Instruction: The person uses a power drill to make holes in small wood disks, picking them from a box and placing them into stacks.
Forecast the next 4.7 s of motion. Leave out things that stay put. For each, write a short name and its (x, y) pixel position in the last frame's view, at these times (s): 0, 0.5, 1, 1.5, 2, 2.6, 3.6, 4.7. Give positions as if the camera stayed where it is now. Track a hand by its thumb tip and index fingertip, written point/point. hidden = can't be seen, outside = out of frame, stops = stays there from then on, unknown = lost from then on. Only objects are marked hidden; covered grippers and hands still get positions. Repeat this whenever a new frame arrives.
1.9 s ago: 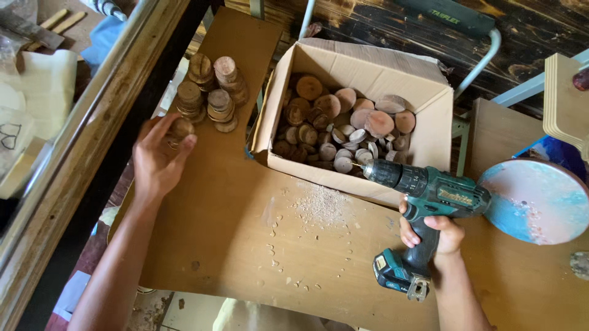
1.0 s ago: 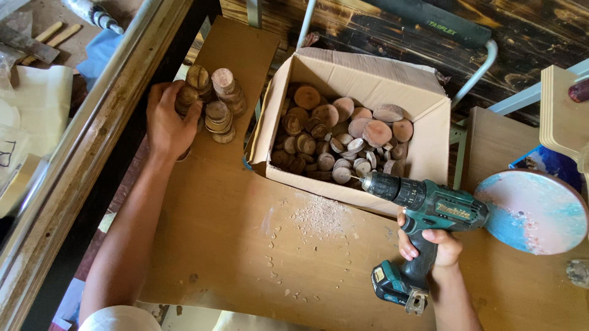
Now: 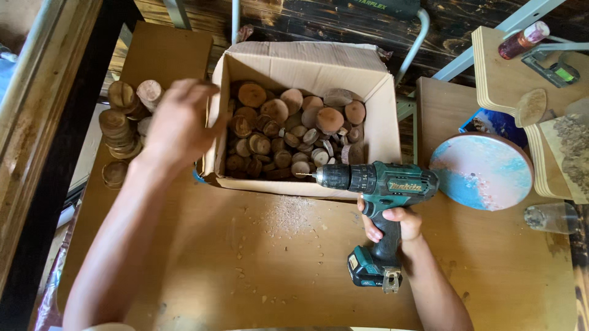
teal cordless drill: (385, 198) (386, 196) (385, 197) (385, 196) (394, 193) (393, 189) (391, 193) (390, 189)
pale wood disk with dark spot: hidden hidden (263, 106) (291, 140) (293, 161) (295, 166) (294, 169) (296, 172)
left hand: (223, 116)/(219, 94) (241, 126)/(244, 124) (273, 116)/(273, 100) (283, 142)/(296, 125) (292, 173)/(300, 147) (293, 179)/(303, 153) (294, 184)/(301, 155) (298, 187)/(301, 160)
right hand: (388, 216)/(359, 207) (389, 216)/(360, 207) (389, 217)/(360, 209) (388, 216)/(360, 210) (396, 211)/(366, 204) (397, 210)/(365, 202) (391, 213)/(359, 201) (392, 201)/(365, 199)

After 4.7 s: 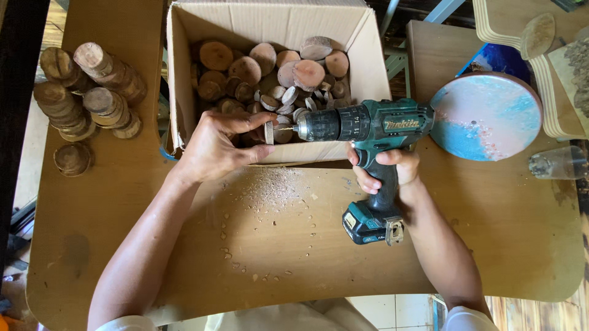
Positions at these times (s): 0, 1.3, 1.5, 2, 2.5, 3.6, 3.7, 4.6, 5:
teal cordless drill: (379, 143) (378, 146) (377, 148) (377, 147) (376, 148) (375, 150) (374, 149) (371, 153) (369, 152)
left hand: (273, 150)/(273, 117) (273, 154)/(275, 123) (273, 156)/(275, 124) (274, 155)/(276, 123) (273, 155)/(276, 125) (276, 156)/(276, 126) (276, 155)/(276, 124) (276, 156)/(278, 129) (278, 158)/(281, 122)
right hand: (382, 155)/(352, 158) (378, 162)/(354, 162) (379, 163)/(354, 163) (376, 165)/(354, 164) (375, 165)/(353, 164) (373, 167)/(351, 167) (372, 167)/(352, 167) (368, 168)/(348, 169) (367, 168)/(343, 170)

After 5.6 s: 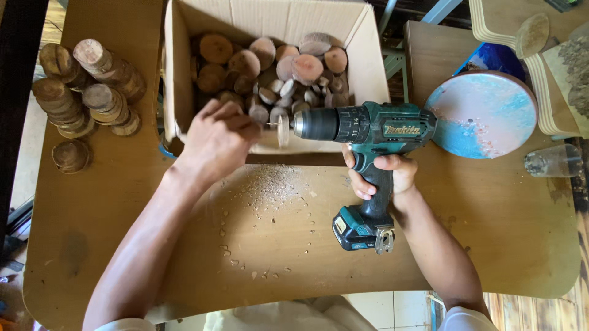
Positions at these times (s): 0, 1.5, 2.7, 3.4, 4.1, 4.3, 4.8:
pale wood disk with dark spot: (283, 131) (278, 139) (276, 130) (274, 131) (242, 118) (241, 121) (244, 125)
left hand: (261, 129)/(255, 135) (255, 128)/(255, 121) (275, 146)/(278, 114) (275, 147)/(278, 116) (230, 122)/(249, 92) (227, 122)/(253, 94) (241, 132)/(248, 107)
right hand: (381, 159)/(348, 160) (375, 161)/(342, 164) (374, 166)/(349, 167) (369, 166)/(346, 168) (381, 158)/(347, 155) (375, 161)/(343, 158) (375, 153)/(343, 154)

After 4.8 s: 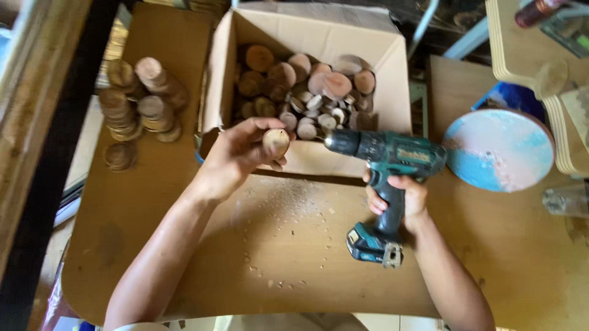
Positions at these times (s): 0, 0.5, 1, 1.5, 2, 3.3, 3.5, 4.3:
pale wood disk with dark spot: (276, 142) (155, 102) (147, 102) stops
dark bark-edged wood disk: hidden hidden hidden hidden hidden hidden (320, 76) (309, 116)
left hand: (277, 148)/(284, 126) (166, 117)/(142, 82) (157, 114)/(134, 84) (210, 103)/(192, 72) (256, 103)/(256, 104) (310, 92)/(308, 94) (319, 74)/(323, 68) (302, 128)/(297, 114)

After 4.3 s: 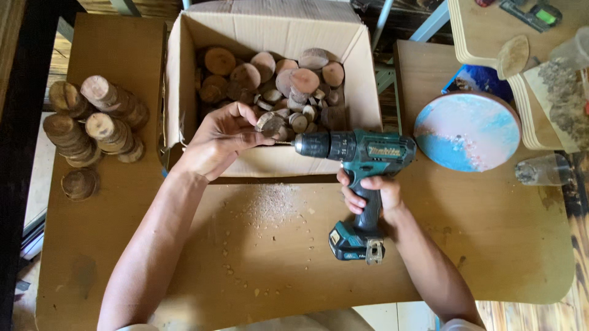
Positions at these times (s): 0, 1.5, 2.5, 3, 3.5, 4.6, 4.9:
teal cordless drill: (365, 168) (371, 177) (372, 180) (370, 184) (369, 184) (365, 169) (364, 166)
dark bark-edged wood disk: (270, 124) (268, 142) (267, 147) (267, 148) (264, 147) (259, 149) (259, 149)
left hand: (264, 138)/(257, 124) (260, 150)/(270, 126) (257, 149)/(274, 126) (255, 152)/(274, 131) (261, 157)/(274, 135) (259, 160)/(264, 137) (261, 160)/(264, 135)
right hand: (366, 184)/(342, 178) (372, 197)/(342, 186) (371, 200)/(344, 189) (366, 207)/(341, 195) (365, 205)/(336, 186) (367, 187)/(342, 181) (366, 182)/(341, 178)

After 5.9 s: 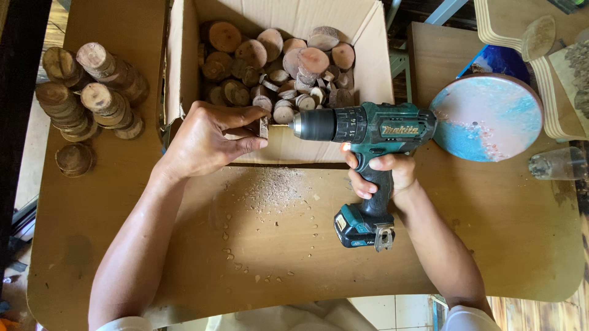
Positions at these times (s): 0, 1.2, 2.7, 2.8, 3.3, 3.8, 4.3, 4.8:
dark bark-edged wood disk: (263, 128) (266, 130) (268, 132) (267, 131) (267, 132) (267, 132) (268, 132) (271, 138)
left hand: (266, 140)/(268, 112) (270, 144)/(272, 115) (271, 145)/(273, 115) (270, 146)/(272, 116) (273, 144)/(273, 116) (273, 143)/(273, 117) (272, 146)/(274, 118) (278, 149)/(279, 122)

